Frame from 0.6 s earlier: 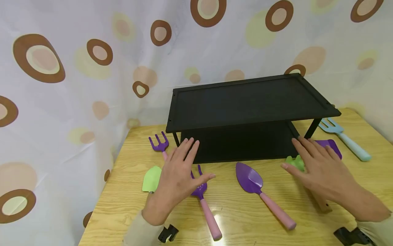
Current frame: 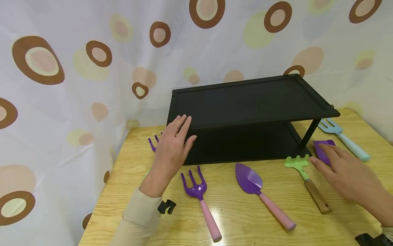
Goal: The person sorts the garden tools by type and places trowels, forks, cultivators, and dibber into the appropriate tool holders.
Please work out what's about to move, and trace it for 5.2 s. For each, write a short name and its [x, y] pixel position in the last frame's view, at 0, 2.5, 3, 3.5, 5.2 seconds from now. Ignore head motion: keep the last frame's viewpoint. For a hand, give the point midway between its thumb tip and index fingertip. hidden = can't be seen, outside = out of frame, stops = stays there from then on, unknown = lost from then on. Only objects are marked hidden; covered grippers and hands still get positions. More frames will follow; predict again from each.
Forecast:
light blue hand cultivator: [344, 138] hidden hidden [359, 112] [322, 100]

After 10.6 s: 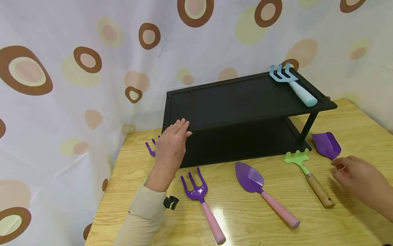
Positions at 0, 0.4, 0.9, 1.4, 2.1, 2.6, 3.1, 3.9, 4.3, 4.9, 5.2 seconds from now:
green rake with wooden handle: [309, 176] [309, 176] [309, 176] [313, 173] [323, 159] [325, 152] [317, 141] [298, 126] [286, 118] [273, 111] [270, 109]
right hand: [331, 167] [316, 177] [313, 184] [318, 179] [333, 168] [336, 160] [328, 150] [310, 136] [299, 127] [284, 122] [279, 119]

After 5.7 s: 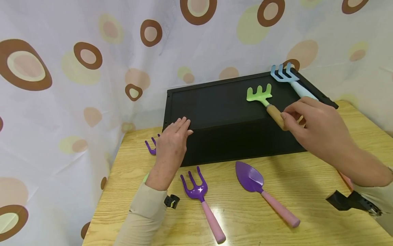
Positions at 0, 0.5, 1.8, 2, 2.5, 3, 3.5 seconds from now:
green rake with wooden handle: [269, 107] [269, 106] [259, 93] [258, 91] stops
right hand: [283, 120] [283, 131] [268, 109] [266, 108] [269, 109] [294, 115] [326, 133]

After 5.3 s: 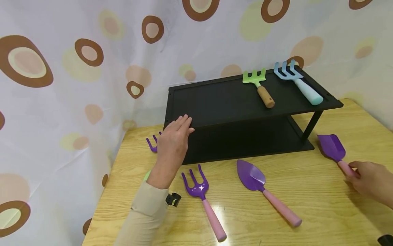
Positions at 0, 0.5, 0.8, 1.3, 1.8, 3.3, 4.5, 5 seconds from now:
purple square shovel with pink handle: hidden hidden hidden [323, 167] [310, 157] [296, 145] [289, 136] [286, 129]

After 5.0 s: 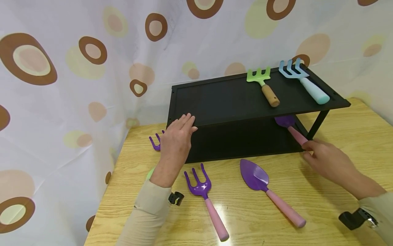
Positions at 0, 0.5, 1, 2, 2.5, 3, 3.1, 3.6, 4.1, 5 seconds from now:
purple pointed trowel with pink handle: [268, 192] [268, 192] [268, 192] [268, 192] [268, 192] [268, 192] [268, 192] [268, 192] [268, 192] [274, 173]
right hand: [303, 151] [300, 147] [300, 148] [301, 153] [299, 164] [291, 179] [289, 182] [282, 200] [279, 204] [284, 184]

